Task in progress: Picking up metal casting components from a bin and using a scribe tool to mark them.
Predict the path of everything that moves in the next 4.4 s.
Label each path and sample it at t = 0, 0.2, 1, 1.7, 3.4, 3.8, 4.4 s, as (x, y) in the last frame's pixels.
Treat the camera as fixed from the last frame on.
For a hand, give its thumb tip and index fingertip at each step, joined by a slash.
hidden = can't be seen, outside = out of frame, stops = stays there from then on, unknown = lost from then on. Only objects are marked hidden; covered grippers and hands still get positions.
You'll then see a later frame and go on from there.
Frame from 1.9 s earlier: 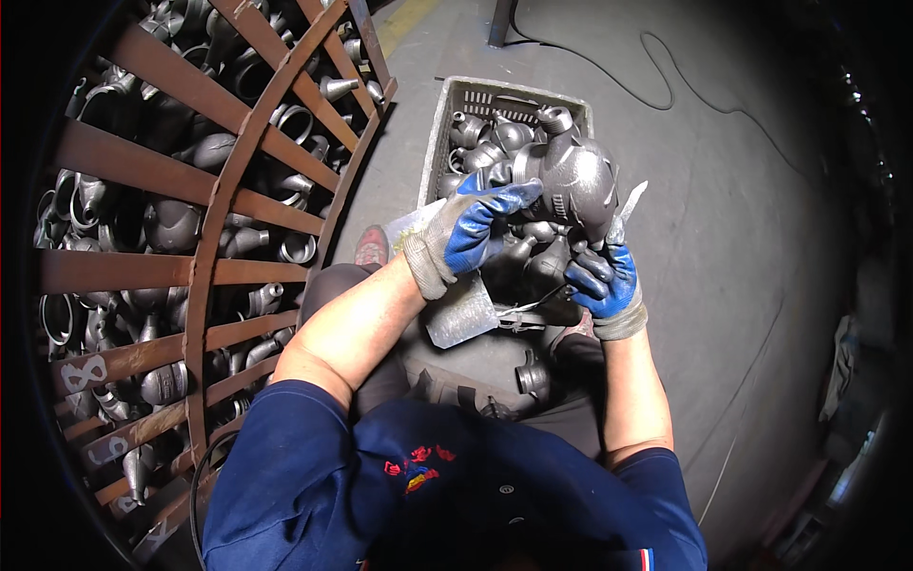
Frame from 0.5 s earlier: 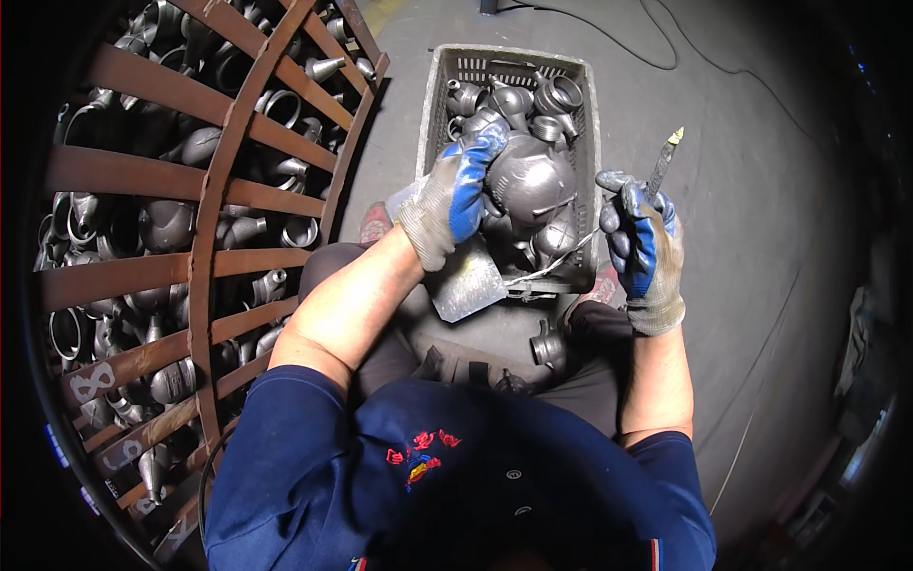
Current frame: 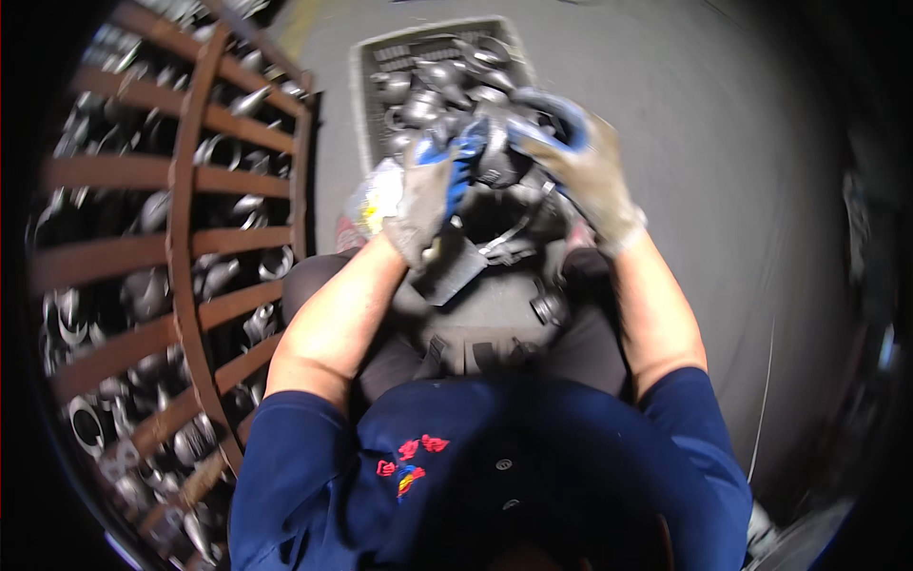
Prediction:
rounded gray metal casting with spouts: (496, 148) (543, 126) (633, 260) (633, 260) (633, 260) hidden hidden
rounded gray metal casting with spouts: (488, 56) (488, 56) (488, 56) (473, 58) (473, 164) (459, 125) (446, 144)
thin pale-tipped scribe tool: (647, 184) (658, 209) (679, 267) (465, 46) (497, 110) (489, 115) (479, 122)
left hand: (463, 131)/(473, 130) (459, 121)/(458, 86) (429, 104)/(445, 99) (337, 97)/(364, 79) (430, 121)/(470, 105) (442, 122)/(441, 66) (436, 143)/(407, 89)
right hand: (516, 128)/(521, 101) (590, 120)/(603, 117) (661, 276)/(657, 271) (469, 66)/(476, 44) (499, 168)/(476, 142) (534, 122)/(527, 84) (514, 149)/(497, 113)

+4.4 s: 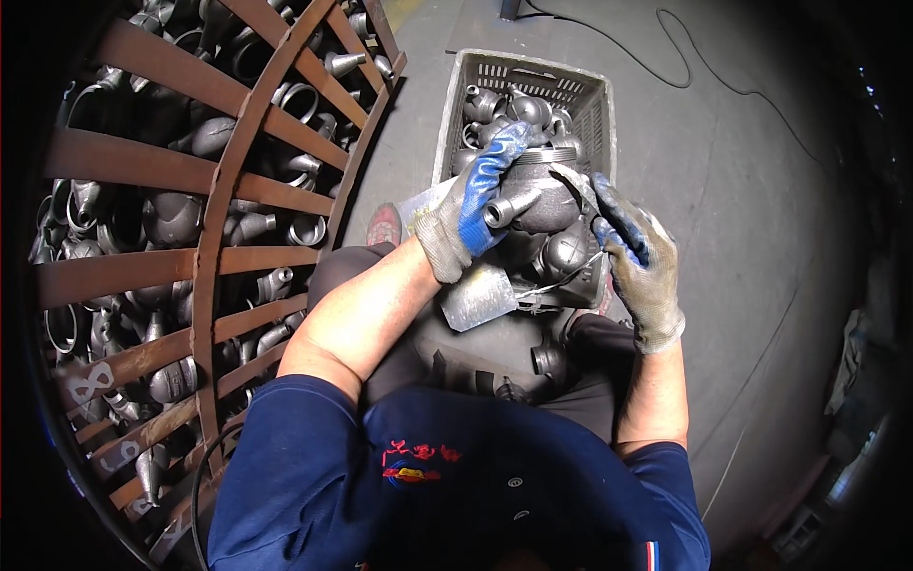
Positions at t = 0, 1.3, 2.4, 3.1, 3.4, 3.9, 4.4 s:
rounded gray metal casting with spouts: (539, 193) (536, 194) (536, 194) (543, 190) (552, 193) (564, 213) (565, 205)
thin pale-tipped scribe tool: (582, 190) (615, 186) (580, 196) (572, 197) (577, 199) (627, 178) (604, 171)
left hand: (537, 192)/(529, 128) (527, 152)/(564, 136) (548, 193)/(548, 126) (529, 153)/(553, 138) (533, 172)/(551, 136) (551, 209)/(561, 155) (564, 199)/(569, 158)
right hand: (602, 227)/(601, 189) (632, 222)/(634, 192) (602, 235)/(601, 205) (598, 237)/(596, 210) (602, 236)/(600, 208) (586, 219)/(603, 171) (562, 223)/(577, 167)

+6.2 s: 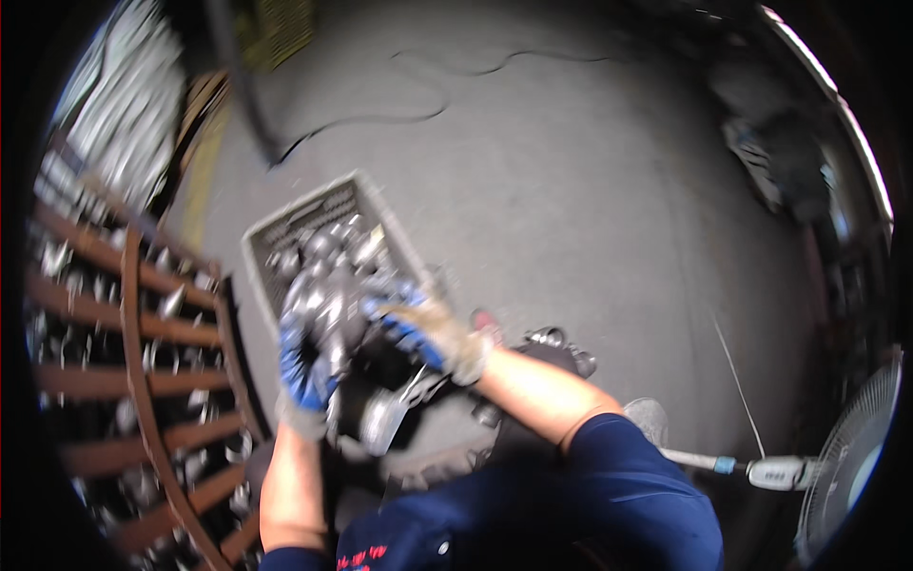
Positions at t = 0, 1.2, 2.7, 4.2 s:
rounded gray metal casting with spouts: (327, 303) (372, 315) (318, 303) (312, 303)
thin pale-tipped scribe tool: hidden (413, 219) hidden (363, 305)
left hand: (324, 343)/(306, 310) (361, 350)/(346, 328) (320, 347)/(313, 312) (311, 325)/(316, 300)
right hand: (371, 301)/(363, 282) (385, 265)/(374, 255) (395, 306)/(375, 276) (408, 327)/(379, 306)

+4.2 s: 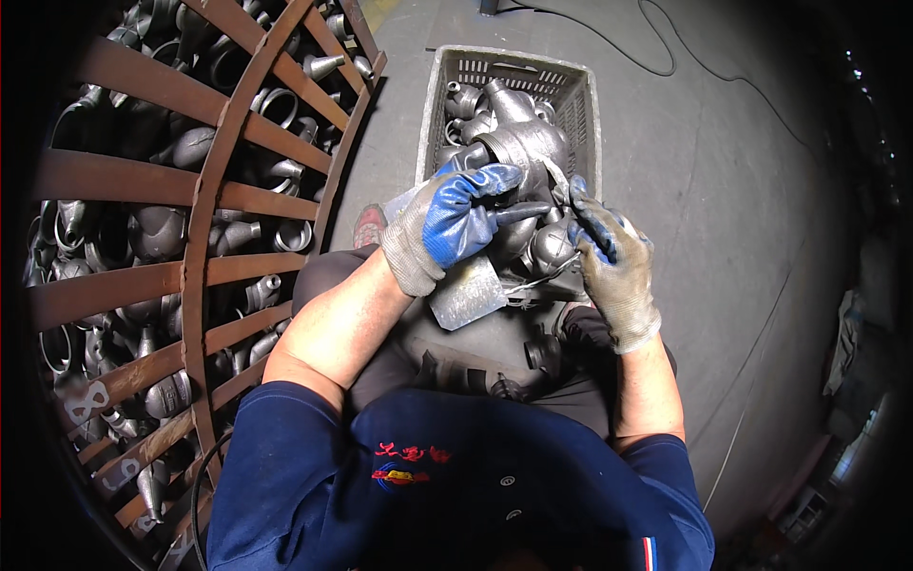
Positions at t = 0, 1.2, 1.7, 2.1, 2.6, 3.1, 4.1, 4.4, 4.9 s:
rounded gray metal casting with spouts: (524, 150) (524, 149) (523, 145) (521, 147) (520, 148) (522, 148) (523, 151) (524, 150) (538, 168)
thin pale-tipped scribe tool: (562, 188) (566, 196) (563, 190) (559, 188) (555, 183) (560, 187) (553, 192) (558, 188) (594, 175)
left hand: (509, 170)/(527, 150) (514, 192)/(530, 166) (493, 209)/(528, 172) (496, 211)/(526, 177) (500, 213)/(528, 180) (507, 211)/(537, 180) (500, 201)/(527, 176) (501, 211)/(534, 184) (536, 186)/(540, 166)
right hand: (587, 237)/(579, 200) (587, 233)/(578, 202) (584, 232)/(576, 202) (580, 231)/(577, 196) (581, 237)/(577, 207) (582, 230)/(576, 200) (580, 234)/(576, 205) (582, 230)/(579, 199) (589, 217)/(592, 184)

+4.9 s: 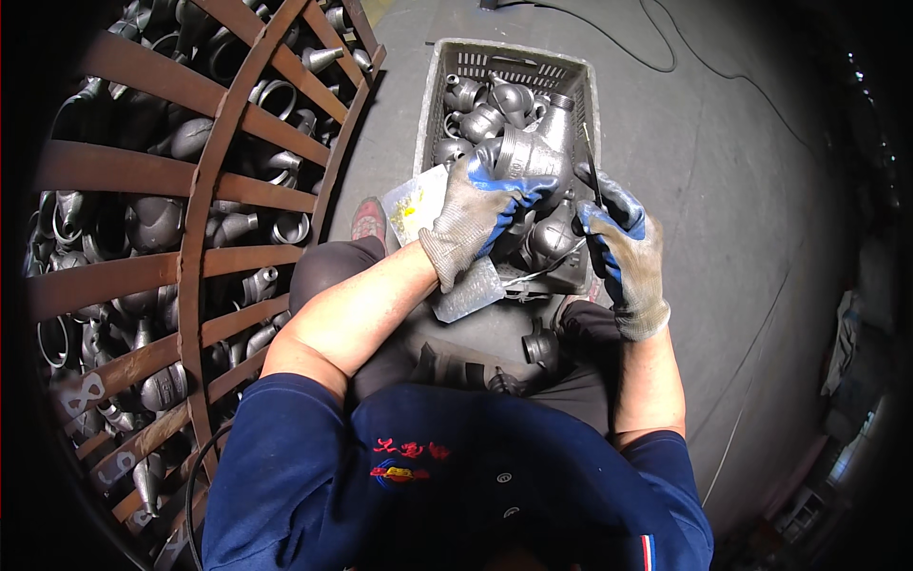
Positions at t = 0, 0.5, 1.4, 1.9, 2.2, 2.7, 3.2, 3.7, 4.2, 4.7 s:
rounded gray metal casting with spouts: (535, 160) (540, 161) (543, 176) (545, 179) (548, 180) (555, 200) (583, 203) (570, 174) (566, 168) (554, 170)
thin pale-tipped scribe tool: (592, 167) (612, 158) (625, 156) (628, 154) (631, 150) (637, 150) (666, 155) (665, 163) (661, 156) (656, 154)
left hand: (533, 178)/(538, 158) (526, 187)/(524, 168) (544, 196)/(542, 162) (546, 198)/(544, 176) (541, 193)/(541, 177) (556, 211)/(550, 193) (546, 190)/(557, 138) (545, 167)/(542, 146) (510, 141)/(523, 131) (503, 137)/(507, 144)
right hand: (587, 208)/(590, 176) (608, 200)/(598, 171) (613, 189)/(602, 163) (615, 184)/(604, 161) (618, 183)/(606, 159) (620, 188)/(612, 165) (636, 181)/(624, 164) (635, 169)/(619, 163) (634, 170)/(618, 165) (637, 170)/(614, 169)

